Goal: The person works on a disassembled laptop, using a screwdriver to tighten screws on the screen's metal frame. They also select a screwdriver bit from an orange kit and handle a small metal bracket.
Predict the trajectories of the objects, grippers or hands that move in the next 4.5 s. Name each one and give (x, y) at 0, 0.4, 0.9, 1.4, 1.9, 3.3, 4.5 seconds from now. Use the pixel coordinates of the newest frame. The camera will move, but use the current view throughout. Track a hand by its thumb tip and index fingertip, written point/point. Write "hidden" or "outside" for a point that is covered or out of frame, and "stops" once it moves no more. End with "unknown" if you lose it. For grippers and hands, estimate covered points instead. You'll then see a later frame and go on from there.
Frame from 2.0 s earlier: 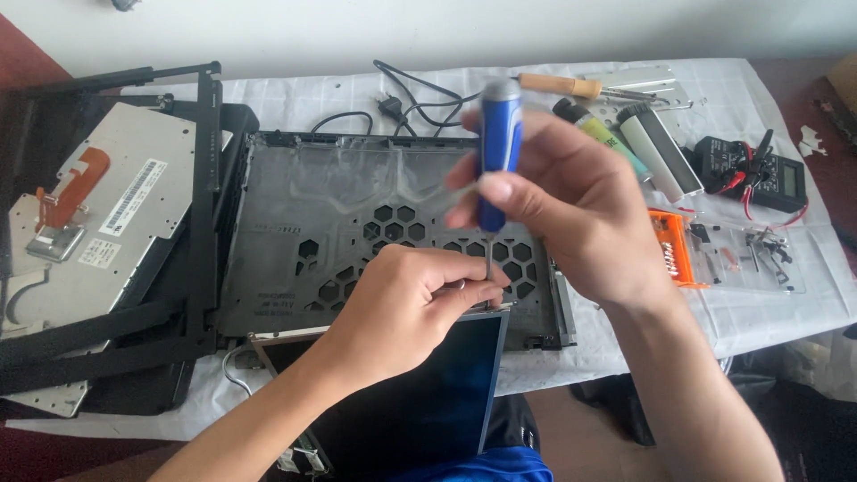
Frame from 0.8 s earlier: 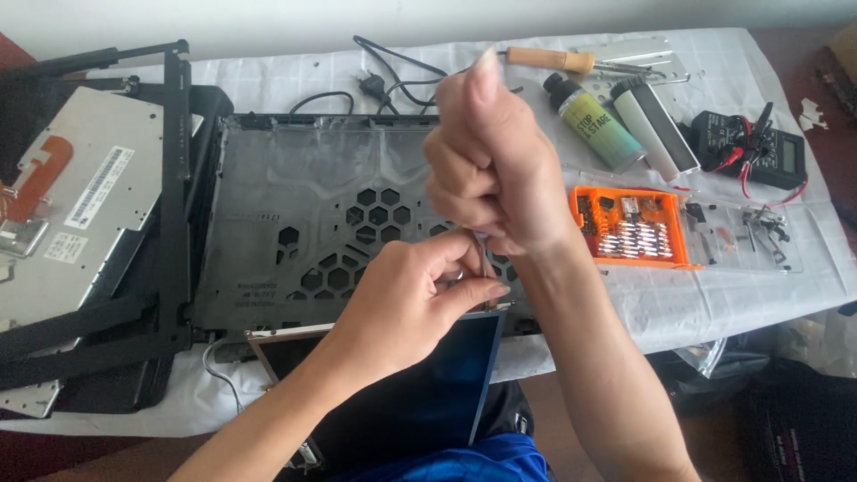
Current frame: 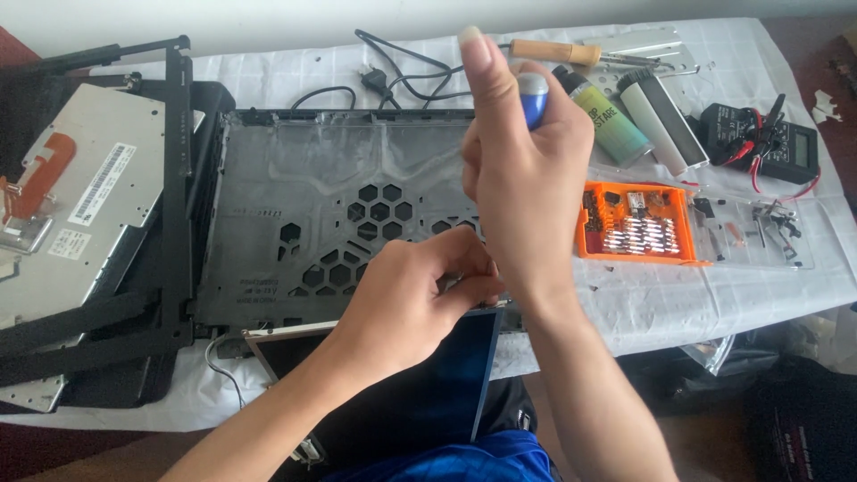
blue and grey screwdriver: (528, 114) (506, 177) (495, 205) (499, 205) (504, 205) hidden (512, 225)
laptop screen panel with metal frame: (388, 386) (398, 383) (401, 382) (396, 385) (398, 385) (402, 383) (405, 383)
left hand: (503, 283)/(487, 285) (512, 286)/(485, 290) (514, 286)/(478, 287) (504, 290)/(481, 286) (512, 293)/(483, 294) (496, 290)/(502, 283) (520, 294)/(495, 291)
right hand: (474, 52)/(500, 147) outside/(518, 114) (493, 49)/(501, 140) (517, 51)/(485, 128) (518, 39)/(527, 131) (528, 59)/(494, 142) (511, 48)/(529, 154)

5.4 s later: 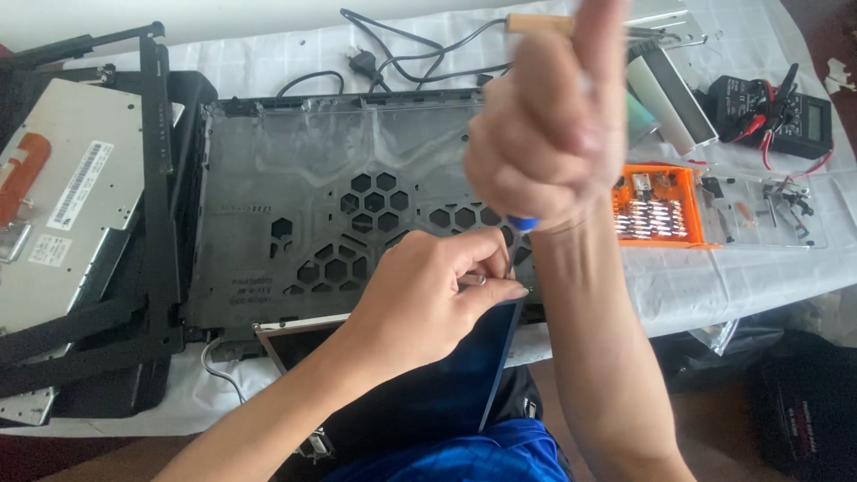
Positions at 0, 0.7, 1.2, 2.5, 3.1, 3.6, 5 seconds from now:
blue and grey screwdriver: (525, 214) (449, 165) hidden (525, 177) (512, 153) (543, 167) (531, 189)
left hand: (523, 289)/(491, 289) (507, 275)/(496, 280) (500, 281)/(508, 276) (515, 281)/(503, 288) (504, 278)/(520, 278) (519, 280)/(511, 289) (518, 280)/(515, 290)
right hand: outside/(585, 141) (411, 23)/(420, 132) (488, 30)/(455, 132) (525, 37)/(526, 124) (526, 38)/(500, 127) (535, 37)/(508, 80) (521, 34)/(542, 117)

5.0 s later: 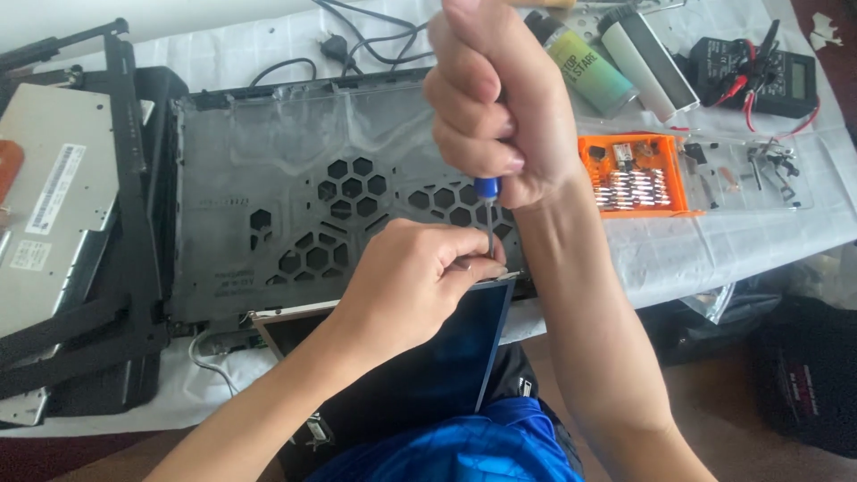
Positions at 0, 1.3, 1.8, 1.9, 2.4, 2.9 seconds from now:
blue and grey screwdriver: (486, 167) (498, 170) (511, 169) (509, 174) (525, 77) (548, 94)
left hand: (494, 261)/(491, 271) (500, 261)/(497, 274) (508, 273)/(500, 280) (508, 270)/(495, 279) (504, 270)/(490, 281) (480, 262)/(464, 293)
right hand: (460, 7)/(491, 93) outside/(508, 95) (493, 5)/(537, 97) (492, 6)/(536, 99) (467, 12)/(473, 92) (491, 20)/(510, 117)

